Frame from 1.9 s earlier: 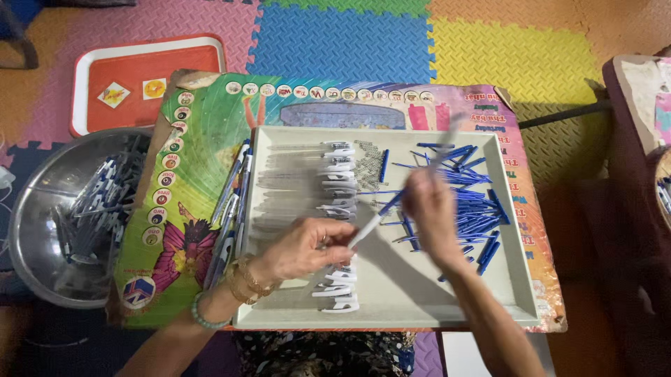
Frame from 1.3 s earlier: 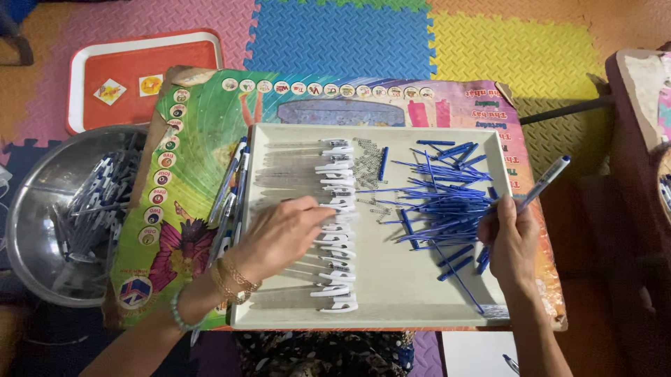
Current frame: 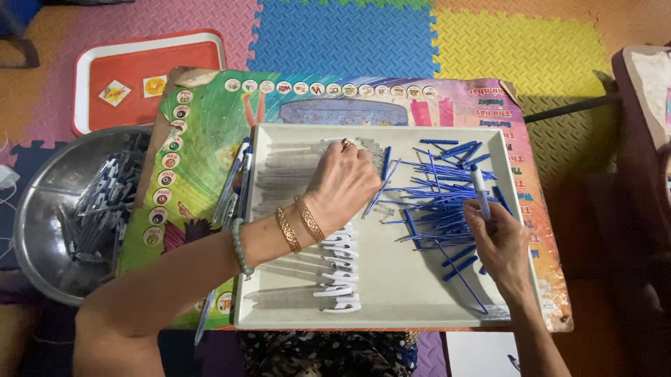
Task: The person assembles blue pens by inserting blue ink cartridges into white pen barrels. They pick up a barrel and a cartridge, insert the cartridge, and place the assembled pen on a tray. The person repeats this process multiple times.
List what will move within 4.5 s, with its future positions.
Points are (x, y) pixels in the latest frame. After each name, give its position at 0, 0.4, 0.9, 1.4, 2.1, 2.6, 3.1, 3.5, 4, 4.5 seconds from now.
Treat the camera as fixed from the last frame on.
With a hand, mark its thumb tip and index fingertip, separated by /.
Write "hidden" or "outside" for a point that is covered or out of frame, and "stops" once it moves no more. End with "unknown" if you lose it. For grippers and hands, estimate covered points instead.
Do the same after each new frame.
blue and white pen with clear barrel: (481, 197) (482, 199) (461, 195) (461, 196) (460, 220) (428, 231) (393, 312) (442, 197) (459, 178) (478, 184)
clear pen barrel with white clip: hidden hidden hidden hidden (312, 205) (343, 230) (341, 231) (350, 252) (363, 254) (361, 218)
blue pen plunger: hidden hidden hidden hidden (318, 153) (357, 187) (354, 185) (389, 219) (411, 221) hidden
left hand: (357, 176)/(356, 180) (318, 233)/(316, 240) (321, 312)/(331, 269) (231, 189)/(228, 174) (314, 219)/(320, 208) (353, 242)/(356, 219) (348, 238)/(350, 222) (362, 259)/(369, 249) (365, 267)/(375, 251) (367, 219)/(371, 218)
right hand: (468, 212)/(467, 207) (469, 214)/(465, 216) (450, 218)/(446, 219) (449, 219)/(444, 218) (406, 226)/(410, 222) (365, 226)/(371, 221) (356, 249)/(356, 248) (394, 207)/(382, 201) (423, 202)/(420, 216) (446, 208)/(433, 204)

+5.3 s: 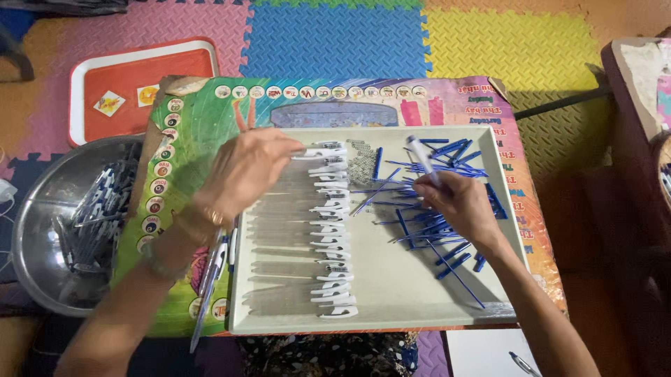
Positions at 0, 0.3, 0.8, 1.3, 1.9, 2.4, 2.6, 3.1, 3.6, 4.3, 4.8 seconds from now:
blue and white pen with clear barrel: (428, 168) (413, 168) (403, 173) (461, 182) (464, 167) (416, 205) (402, 207) (395, 210) (396, 206) (421, 175) (502, 146)
clear pen barrel with white clip: hidden hidden hidden (218, 223) (208, 214) (306, 226) (313, 227) (319, 228) (320, 228) (333, 234) (336, 252)
blue pen plunger: hidden hidden hidden hidden hidden (305, 178) (321, 179) (326, 180) (325, 178) (364, 192) (461, 184)
left hand: (287, 160)/(299, 153) (302, 149)/(313, 142) (368, 184)/(369, 182) (318, 169)/(325, 159) (217, 219)/(208, 208) (316, 232)/(319, 197) (322, 227)/(335, 201) (327, 225)/(339, 197) (331, 231)/(335, 190) (340, 241)/(355, 207) (333, 259)/(355, 223)
right hand: (418, 191)/(417, 187) (417, 185)/(419, 188) (403, 184)/(408, 189) (469, 189)/(463, 175) (439, 179)/(429, 185) (358, 220)/(363, 212) (348, 218)/(353, 210) (336, 220)/(341, 212) (328, 213)/(333, 210) (379, 189)/(366, 182) (480, 154)/(469, 170)

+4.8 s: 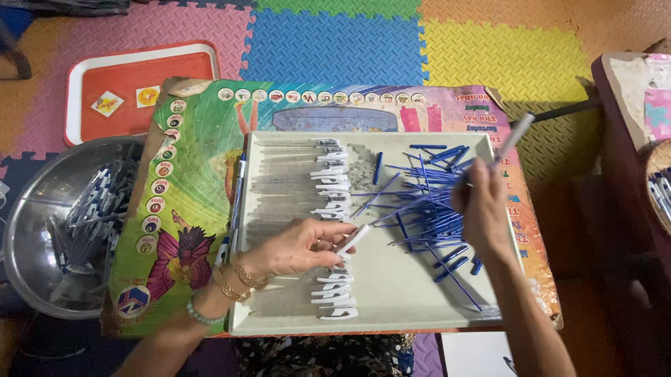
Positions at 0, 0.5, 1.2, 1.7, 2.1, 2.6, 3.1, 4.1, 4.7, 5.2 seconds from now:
blue and white pen with clear barrel: (501, 152) (518, 193) (522, 194) (520, 192) (519, 205) (418, 165) (453, 295) (389, 174) (455, 162) (496, 162)
clear pen barrel with white clip: (340, 252) (339, 210) (338, 202) hidden hidden hidden hidden hidden hidden hidden
blue pen plunger: (461, 188) (482, 258) (480, 258) (473, 213) hidden hidden hidden hidden hidden hidden
thin blue ink cartridge: hidden hidden hidden (407, 244) (398, 223) (367, 192) (378, 191) (394, 147) (415, 158) (431, 161)
pile of blue ink cartridges and plungers: (435, 209) (435, 209) (435, 209) (435, 209) (435, 209) (451, 211) (455, 210) (447, 224) stops
left hand: (336, 260)/(357, 225) (339, 215)/(344, 220) (337, 200)/(334, 207) (384, 258)/(388, 230) (372, 232)/(374, 228) (338, 206)/(340, 204) (347, 206)/(352, 205) (367, 170)/(374, 169) (383, 179)/(390, 178) (400, 177)/(403, 179)
right hand: (480, 159)/(469, 175) (501, 197)/(492, 209) (503, 197)/(490, 210) (492, 196)/(478, 209) (503, 219)/(497, 229) (424, 167)/(408, 149) (461, 286)/(446, 268) (398, 165)/(389, 166) (478, 170)/(469, 174) (500, 181)/(505, 171)

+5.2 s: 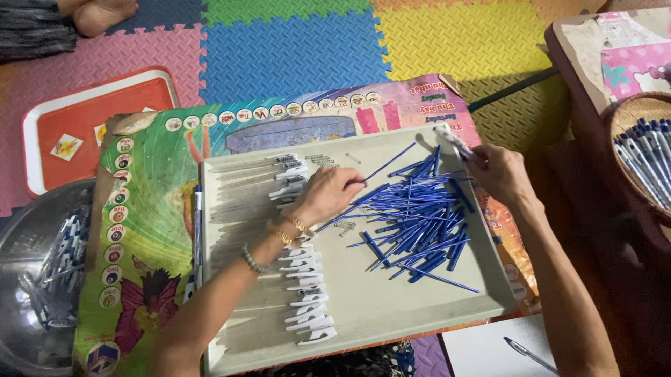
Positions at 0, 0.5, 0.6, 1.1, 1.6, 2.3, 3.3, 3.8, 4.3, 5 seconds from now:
blue and white pen with clear barrel: (461, 149) (464, 149) (480, 143) (482, 177) (460, 174) (386, 177) (353, 208) (352, 209) (358, 191) (382, 185)
thin blue ink cartridge: (390, 161) (375, 204) (377, 205) hidden hidden hidden hidden hidden hidden hidden
pile of blue ink cartridges and plungers: (417, 215) (417, 215) (417, 215) (417, 215) (417, 218) (416, 225) (421, 232) (418, 232) (414, 229) (404, 229)
left hand: (362, 183)/(367, 183) (344, 210)/(348, 209) (343, 212)/(347, 209) (365, 188)/(374, 187) (376, 192)/(383, 187) (343, 168)/(344, 166) (335, 212)/(335, 204) (345, 231)/(329, 212) (337, 215)/(330, 172) (301, 200)/(293, 159)
right hand: (468, 167)/(472, 156) (458, 171)/(465, 163) (470, 163)/(482, 161) (483, 195)/(486, 181) (437, 188)/(448, 162) (394, 187)/(392, 179) (367, 214)/(357, 203) (374, 209)/(364, 196) (372, 199)/(372, 191) (389, 194)/(391, 187)

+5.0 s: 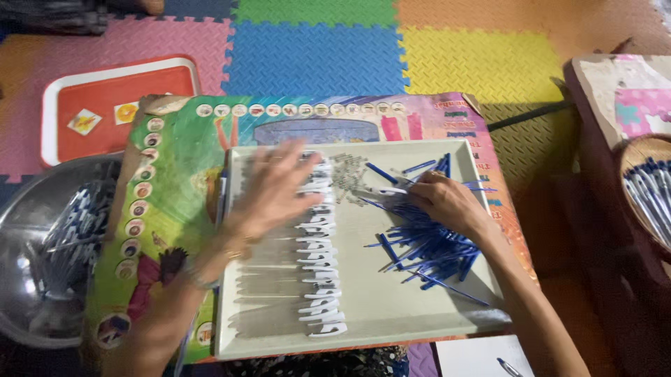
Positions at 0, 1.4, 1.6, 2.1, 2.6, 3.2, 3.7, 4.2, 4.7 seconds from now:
blue and white pen with clear barrel: (402, 192) (386, 200) (384, 202) (385, 211) (415, 190) (524, 164) (432, 183) (435, 174) (455, 169)
clear pen barrel with white clip: hidden (295, 218) (304, 218) (310, 222) (321, 231) (317, 247) (327, 247) (306, 175) hidden
blue pen plunger: hidden (301, 165) (312, 169) (311, 173) (346, 187) (476, 187) hidden hidden hidden
left hand: (325, 197)/(322, 156) (296, 224)/(310, 211) (308, 227)/(320, 208) (316, 234)/(321, 203) (324, 240)/(339, 218) (318, 255)/(335, 231) (323, 248)/(343, 231) (324, 197)/(326, 202) (287, 222)/(294, 209)
right hand: (408, 202)/(410, 195) (326, 210)/(333, 201) (323, 211)/(331, 203) (315, 213)/(327, 209) (369, 184)/(355, 181) (493, 161)/(484, 180) (407, 200)/(392, 202) (413, 179)/(406, 180) (427, 177)/(415, 183)

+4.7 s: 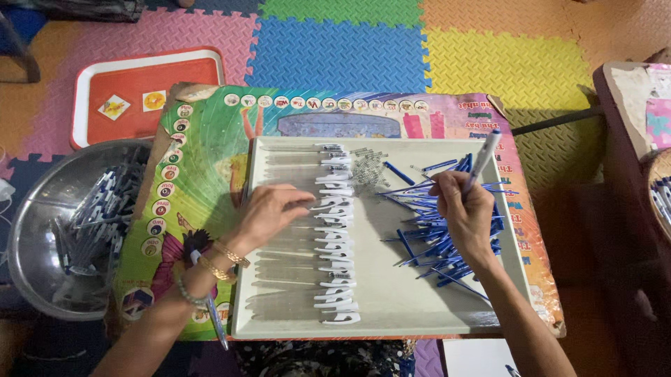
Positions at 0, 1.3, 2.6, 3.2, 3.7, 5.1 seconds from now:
blue and white pen with clear barrel: (476, 170) (514, 219) (434, 231) (461, 166) (444, 194) (413, 201)
clear pen barrel with white clip: (210, 298) (218, 248) (324, 246) (333, 299) (342, 246) (215, 173)
blue pen plunger: hidden (222, 202) (340, 196) (414, 206) hidden hidden
left hand: (305, 214)/(313, 201) (231, 243)/(232, 214) (338, 246)/(345, 222) (344, 297)/(364, 242) (350, 255)/(363, 239) (198, 155)/(195, 180)
right hand: (447, 176)/(435, 181) (457, 218)/(442, 239) (360, 228)/(355, 223) (433, 179)/(426, 192) (425, 215)/(408, 212) (393, 222)/(379, 224)

